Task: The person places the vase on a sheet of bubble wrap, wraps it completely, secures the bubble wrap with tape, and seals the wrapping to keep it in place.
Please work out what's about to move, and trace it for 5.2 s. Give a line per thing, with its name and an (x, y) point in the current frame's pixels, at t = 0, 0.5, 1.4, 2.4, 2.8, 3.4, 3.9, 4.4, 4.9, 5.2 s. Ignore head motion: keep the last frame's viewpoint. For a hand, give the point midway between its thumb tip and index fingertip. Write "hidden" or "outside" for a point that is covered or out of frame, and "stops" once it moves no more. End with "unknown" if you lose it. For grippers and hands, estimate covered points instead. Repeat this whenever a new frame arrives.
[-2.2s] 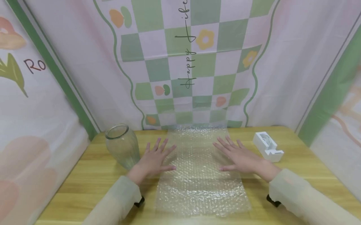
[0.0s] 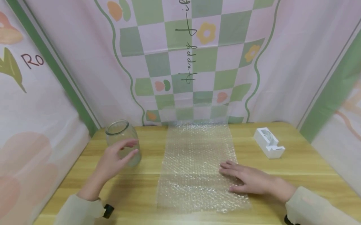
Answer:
clear ribbed glass vase: (124, 143) (124, 143) (124, 143) (126, 144) (126, 143) (125, 141) (129, 142) (134, 142) (138, 142) (143, 143)
left hand: (145, 146) (131, 141) (117, 127) (127, 126) (127, 126) (124, 123) (126, 124) (131, 123) (136, 124) (140, 125)

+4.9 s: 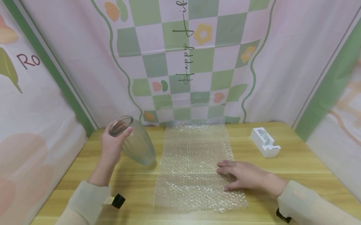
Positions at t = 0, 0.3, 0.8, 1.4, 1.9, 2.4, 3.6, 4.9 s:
clear ribbed glass vase: (136, 142) (141, 143) (146, 145) (157, 151) (164, 151) (175, 158) (185, 163) (197, 173)
left hand: (134, 124) (138, 125) (143, 127) (155, 130) (160, 131) (171, 136) (177, 142) (189, 166)
right hand: (228, 180) (227, 179) (226, 174) (223, 167) (214, 166) (206, 170) (206, 171) (219, 174)

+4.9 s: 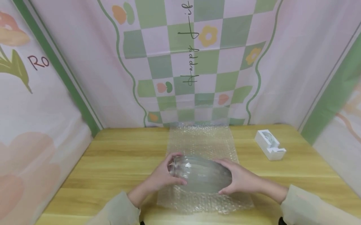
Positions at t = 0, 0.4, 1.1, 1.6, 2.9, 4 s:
clear ribbed glass vase: (201, 174) (203, 179) (202, 181) (204, 181) stops
left hand: (193, 167) (196, 174) (195, 177) (196, 177) (211, 180) (214, 180)
right hand: (222, 176) (224, 180) (223, 181) (225, 183) (225, 181) (230, 210)

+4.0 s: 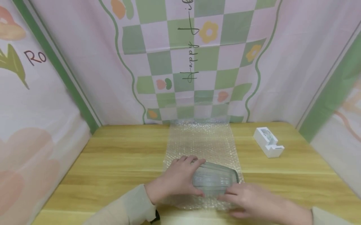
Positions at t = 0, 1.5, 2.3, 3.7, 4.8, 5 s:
left hand: (213, 177) (211, 174) (212, 176) (209, 178) (206, 178) (206, 174)
right hand: (229, 207) (232, 189) (227, 177) (225, 176) (220, 173) (220, 171)

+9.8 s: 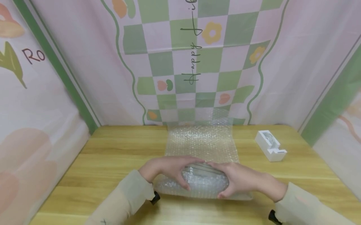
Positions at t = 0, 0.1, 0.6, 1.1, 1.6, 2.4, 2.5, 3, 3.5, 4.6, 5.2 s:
right hand: (220, 179) (220, 179) (220, 178) (220, 177) (221, 176) (226, 161) (229, 157) (223, 173) (221, 177) stops

